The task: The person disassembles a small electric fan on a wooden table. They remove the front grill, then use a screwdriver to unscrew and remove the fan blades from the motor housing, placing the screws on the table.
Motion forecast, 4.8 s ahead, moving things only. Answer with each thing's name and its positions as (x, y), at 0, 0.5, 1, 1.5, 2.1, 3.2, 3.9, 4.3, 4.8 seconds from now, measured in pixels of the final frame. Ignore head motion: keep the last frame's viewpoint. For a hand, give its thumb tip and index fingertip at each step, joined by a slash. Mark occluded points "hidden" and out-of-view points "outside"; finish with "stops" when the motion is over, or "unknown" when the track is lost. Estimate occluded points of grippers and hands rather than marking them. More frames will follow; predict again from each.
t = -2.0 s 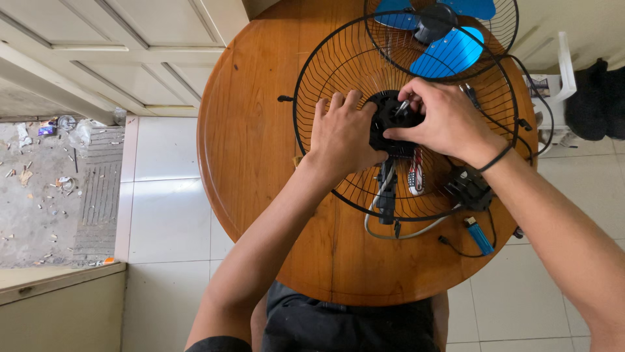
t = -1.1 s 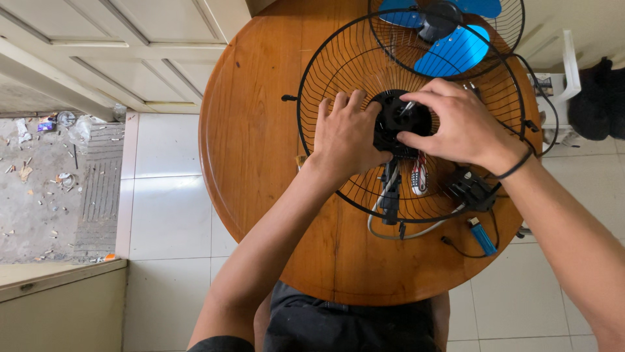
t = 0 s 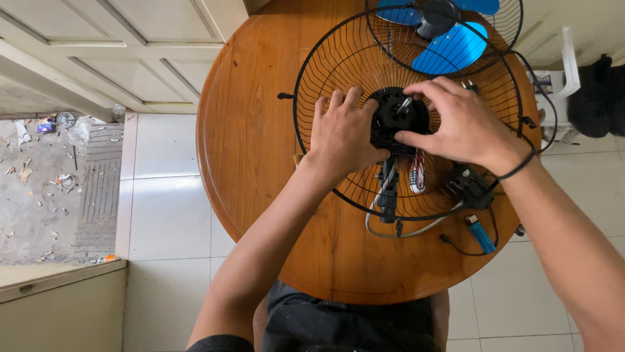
right hand: (399, 140)/(410, 98) (409, 141)/(430, 123) (402, 145)/(427, 131) (399, 153)/(421, 106) (392, 149)/(399, 91) (396, 148)/(422, 112) (391, 148)/(407, 93) (398, 147)/(426, 121) (398, 147)/(426, 120)

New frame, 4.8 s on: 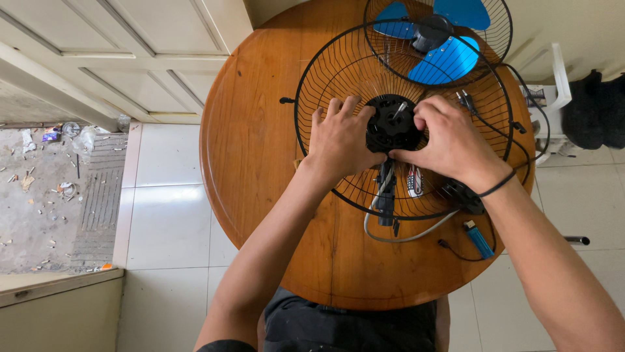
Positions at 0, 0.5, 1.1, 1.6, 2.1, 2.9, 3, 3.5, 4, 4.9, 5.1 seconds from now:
black fan motor with rear wire grill: (400, 121) (401, 120) (401, 121) (401, 122) (399, 122) (397, 122) (396, 123) (393, 119) (394, 109) stops
left hand: (380, 161)/(370, 108) (379, 162)/(370, 110) (381, 164)/(370, 112) (376, 163)/(370, 109) (375, 164)/(367, 94) (376, 164)/(368, 102) (375, 164)/(367, 100) (370, 159)/(370, 101) (375, 150)/(377, 85) stops
right hand: (396, 157)/(424, 131) (393, 157)/(407, 105) (386, 137)/(414, 110) (378, 148)/(402, 97) (381, 138)/(407, 107) (388, 143)/(392, 105) (387, 142)/(385, 105) (379, 138)/(396, 101) (367, 123)/(399, 88) (364, 116)/(406, 94) (358, 115)/(404, 95)

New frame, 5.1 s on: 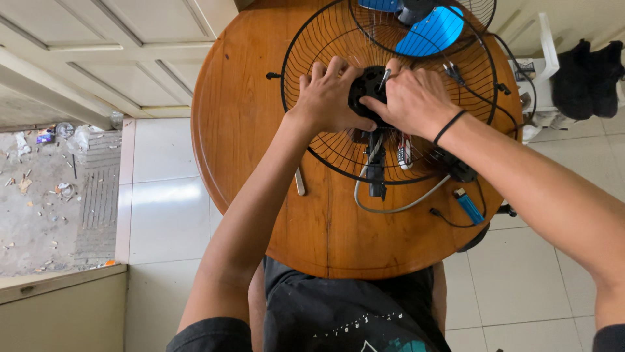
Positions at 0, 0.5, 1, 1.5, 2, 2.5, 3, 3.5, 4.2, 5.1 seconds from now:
black fan motor with rear wire grill: (385, 91) (385, 96) (387, 115) (386, 122) (383, 119) (377, 114) (319, 72) (321, 74) (309, 57) (295, 60)
black plastic grill lock nut: (377, 88) (379, 93) (382, 113) (379, 120) (375, 114) (375, 114) (316, 73) (318, 74) (308, 56) (295, 60)
left hand: (376, 136)/(367, 64) (376, 140)/(354, 81) (371, 172)/(362, 81) (368, 178)/(362, 88) (349, 120)/(329, 51) (296, 123)/(281, 111) (257, 103)/(239, 90) (254, 99)/(190, 79) (317, 150)/(319, 132) (414, 123)/(426, 81)
right hand: (348, 97)/(394, 74) (366, 116)/(390, 81) (376, 136)/(402, 105) (371, 140)/(398, 112) (440, 115)/(468, 88) (471, 123)/(492, 99) (404, 71)/(427, 41) (400, 77)/(431, 47) (338, 158)/(341, 138) (432, 84)/(423, 75)

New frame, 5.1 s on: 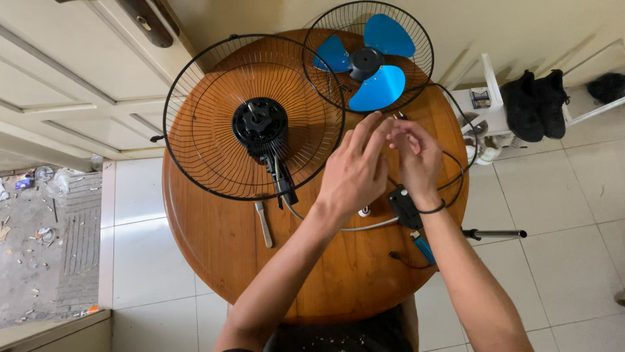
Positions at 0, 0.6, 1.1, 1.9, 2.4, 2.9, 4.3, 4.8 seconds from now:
black fan motor with rear wire grill: (257, 119) (257, 119) (257, 119) (267, 113) (287, 92) (288, 52) (299, 88) (299, 88)
black plastic grill lock nut: (258, 118) (258, 118) (258, 118) (266, 113) (286, 93) (287, 55) hidden hidden
blue three-blade fan propeller: (365, 63) (362, 70) (370, 70) (421, 98) (489, 75) (378, 113) (317, 199) (322, 199)
screwdriver with stars-and-stripes handle: (364, 210) (364, 210) (364, 210) (364, 210) (364, 210) (364, 210) (364, 210) (373, 169)
left hand: (381, 157)/(386, 120) (375, 161)/(361, 116) (374, 175)/(361, 141) (317, 162)/(264, 127) (331, 127)/(274, 96) (329, 78)/(294, 70) (264, 191)/(245, 185) (341, 214)/(297, 178)
right hand: (392, 121)/(385, 113) (375, 93)/(379, 83) (387, 91)/(384, 82) (443, 150)/(444, 138) (494, 164)/(502, 147) (436, 180)/(444, 176) (385, 188)/(397, 189) (392, 168)/(410, 175)

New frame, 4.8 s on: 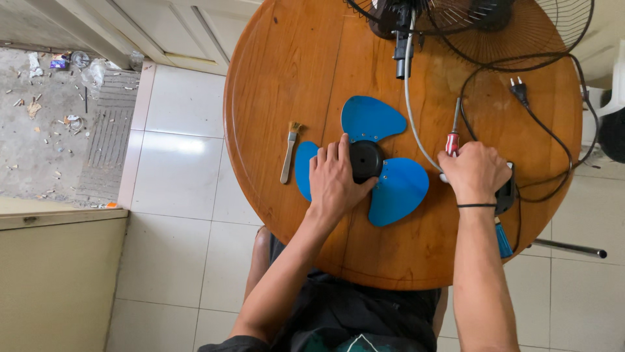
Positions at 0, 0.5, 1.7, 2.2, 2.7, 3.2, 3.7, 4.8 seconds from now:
screwdriver with stars-and-stripes handle: (453, 140) (471, 157) (398, 141) (368, 134) (385, 134) (384, 129) (382, 133) (378, 129)
left hand: (377, 182)/(343, 133) (369, 193)/(336, 141) (377, 191)/(347, 142) stops
right hand: (442, 150)/(459, 163) (469, 166)/(499, 158) (409, 139)/(437, 118) (387, 120)/(398, 106) (402, 107)/(422, 106) (398, 109)/(412, 97) (408, 123)/(436, 117) (402, 107)/(421, 96)

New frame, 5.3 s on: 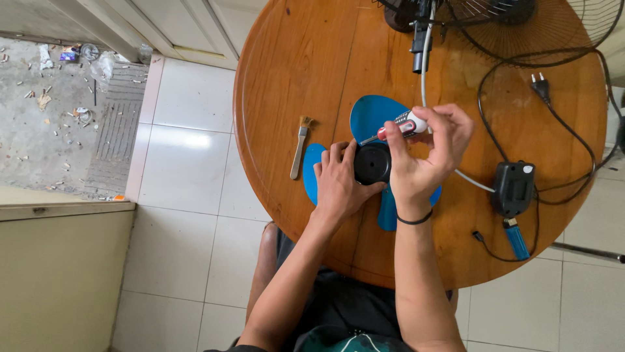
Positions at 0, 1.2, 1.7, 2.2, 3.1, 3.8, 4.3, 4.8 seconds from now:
screwdriver with stars-and-stripes handle: (397, 128) (402, 125) (410, 126) (410, 128) (409, 127) (409, 129) (413, 129) (416, 128)
left hand: (384, 189)/(352, 140) (387, 191)/(354, 142) (387, 192)/(355, 143) (387, 191)/(355, 142) (387, 191)/(356, 142) (387, 191)/(356, 143) (385, 187)/(351, 140) (360, 148)/(363, 137)
right hand: (389, 122)/(416, 109) (416, 120)/(434, 100) (438, 123)/(455, 99) (435, 129)/(452, 103) (433, 124)/(449, 102) (438, 130)/(448, 105) (439, 127)/(460, 104) (435, 131)/(468, 108)

